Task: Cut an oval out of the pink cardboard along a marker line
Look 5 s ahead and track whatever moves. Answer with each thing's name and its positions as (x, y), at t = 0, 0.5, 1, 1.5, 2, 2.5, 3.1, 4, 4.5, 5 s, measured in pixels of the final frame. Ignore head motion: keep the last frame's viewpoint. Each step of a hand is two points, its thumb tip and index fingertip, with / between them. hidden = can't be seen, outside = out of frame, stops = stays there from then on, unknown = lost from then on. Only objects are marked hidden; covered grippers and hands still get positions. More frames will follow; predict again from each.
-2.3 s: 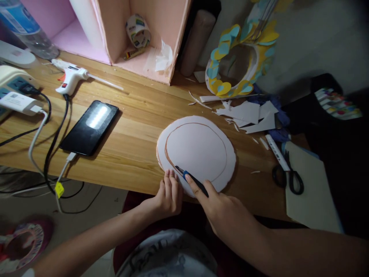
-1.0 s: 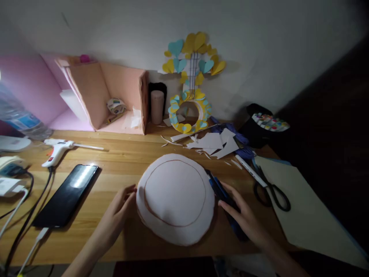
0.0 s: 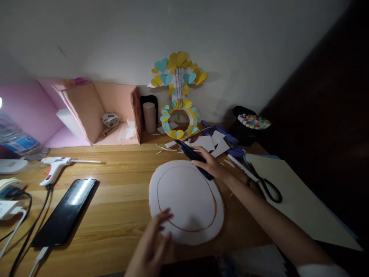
pink oval cardboard: (186, 200) (182, 202) (178, 209) (175, 194) (175, 191) (165, 195) (165, 192) (164, 192) (164, 191) (163, 184)
blue and black utility knife: (195, 158) (220, 179) (172, 159) (158, 161) (215, 182) (173, 180) (162, 214) (158, 217) (152, 209) (151, 207)
left hand: (159, 223)/(163, 207) (145, 215)/(148, 205) unknown
right hand: (193, 162)/(190, 150) (215, 176)/(212, 168) (171, 162)/(167, 155) (159, 166)/(154, 153) (211, 182)/(211, 173) (178, 186)/(171, 171) (168, 222)/(156, 202) (165, 224)/(153, 204) (160, 216)/(148, 203) (153, 212)/(144, 204)

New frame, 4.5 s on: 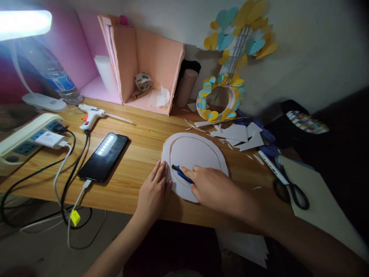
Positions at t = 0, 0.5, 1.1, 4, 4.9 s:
blue and black utility knife: (184, 175) (184, 174) (185, 182) (201, 191) (187, 190)
left hand: (170, 181)/(169, 166) (169, 180)/(168, 166) (165, 179)/(166, 165) (175, 201)/(180, 187) (186, 216)/(193, 207)
right hand: (194, 183)/(179, 170) (188, 178)/(176, 169) (195, 189)/(179, 170) (216, 196)/(192, 179) (196, 200)/(180, 178)

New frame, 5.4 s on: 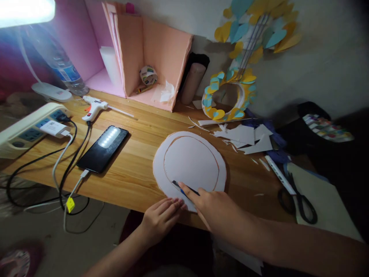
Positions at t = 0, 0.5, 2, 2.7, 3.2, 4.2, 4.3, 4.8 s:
blue and black utility knife: (189, 190) (193, 189) (209, 193) (219, 200) (267, 200) (268, 190) (263, 182) (283, 192)
left hand: (179, 214)/(186, 208) (179, 215)/(186, 209) (179, 214)/(185, 208) (178, 215)/(187, 207) (178, 218)/(189, 208) (166, 153)/(164, 158) (162, 154)/(161, 160) (161, 158)/(162, 162)
right hand: (203, 205)/(179, 184) (210, 206)/(184, 187) (227, 211)/(191, 192) (229, 210)/(201, 199) (252, 207)/(241, 185) (240, 178)/(237, 176) (239, 179)/(241, 173) (245, 175)/(231, 171)

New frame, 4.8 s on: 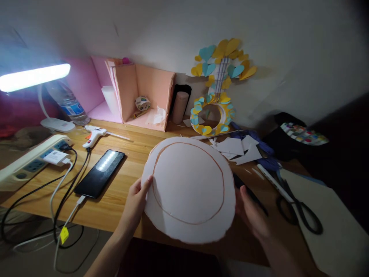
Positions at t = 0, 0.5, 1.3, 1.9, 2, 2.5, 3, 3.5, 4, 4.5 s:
pink oval cardboard: (189, 188) (197, 185) (202, 182) (198, 181) (198, 180) (200, 173) (200, 174) (189, 223) (172, 190) (193, 202)
blue and black utility knife: (247, 192) (247, 192) (247, 192) (247, 192) (247, 192) (247, 192) (247, 192) (247, 192) (238, 178) (223, 169)
left hand: (154, 177)/(156, 181) (166, 184)/(168, 188) (175, 190)/(176, 198) (170, 191)/(171, 195) (169, 190)/(170, 194) (177, 194)/(178, 198) (173, 195)/(174, 197) (153, 184)/(152, 185) (153, 211)/(148, 203) (186, 230)/(188, 238)
right hand: (235, 186)/(224, 184) (241, 184)/(229, 179) (242, 188)/(236, 182) (240, 191)/(232, 183) (241, 193)/(234, 184) (239, 200)/(231, 189) (241, 198)/(232, 188) (217, 171)/(213, 175) (233, 181)/(238, 178) (221, 174)/(221, 165)

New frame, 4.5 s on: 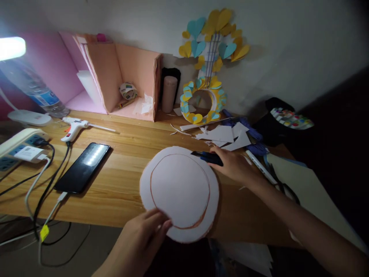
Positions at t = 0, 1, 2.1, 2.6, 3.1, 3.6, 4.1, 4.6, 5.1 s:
blue and black utility knife: (209, 158) (197, 155) (200, 157) (200, 158) (202, 160) (203, 159) (207, 163) (209, 167) (210, 171)
left hand: (171, 219)/(174, 226) (184, 180)/(183, 166) (185, 180)/(184, 166) (184, 180)/(184, 166) (185, 181)/(184, 165) (185, 180)/(183, 165) (183, 178)/(183, 164) (182, 181)/(183, 165) (182, 181)/(183, 165)
right hand: (210, 162)/(210, 154) (203, 154)/(200, 157) (209, 159)/(204, 159) (208, 162)/(202, 164) (215, 162)/(208, 163) (211, 161)/(206, 163) (213, 167)/(208, 169) (220, 171)/(212, 170) (225, 179)/(216, 178)

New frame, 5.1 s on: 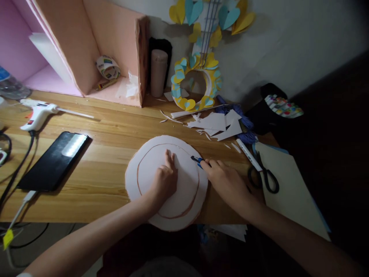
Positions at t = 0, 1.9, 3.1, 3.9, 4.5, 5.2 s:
pink oval cardboard: (167, 182) (138, 157) (155, 179) stops
blue and black utility knife: (199, 162) (236, 182) (195, 163) (192, 164) (199, 174) (196, 168)
left hand: (170, 172)/(173, 155) (82, 197)/(91, 170) (167, 222)/(177, 204) (174, 221)/(178, 201) (176, 220)/(179, 201) (177, 222)/(180, 202)
right hand: (214, 169)/(205, 168) (232, 174)/(235, 176) (199, 169)/(193, 154) (203, 171)/(194, 157) (208, 181)/(201, 166) (203, 175)/(198, 159)

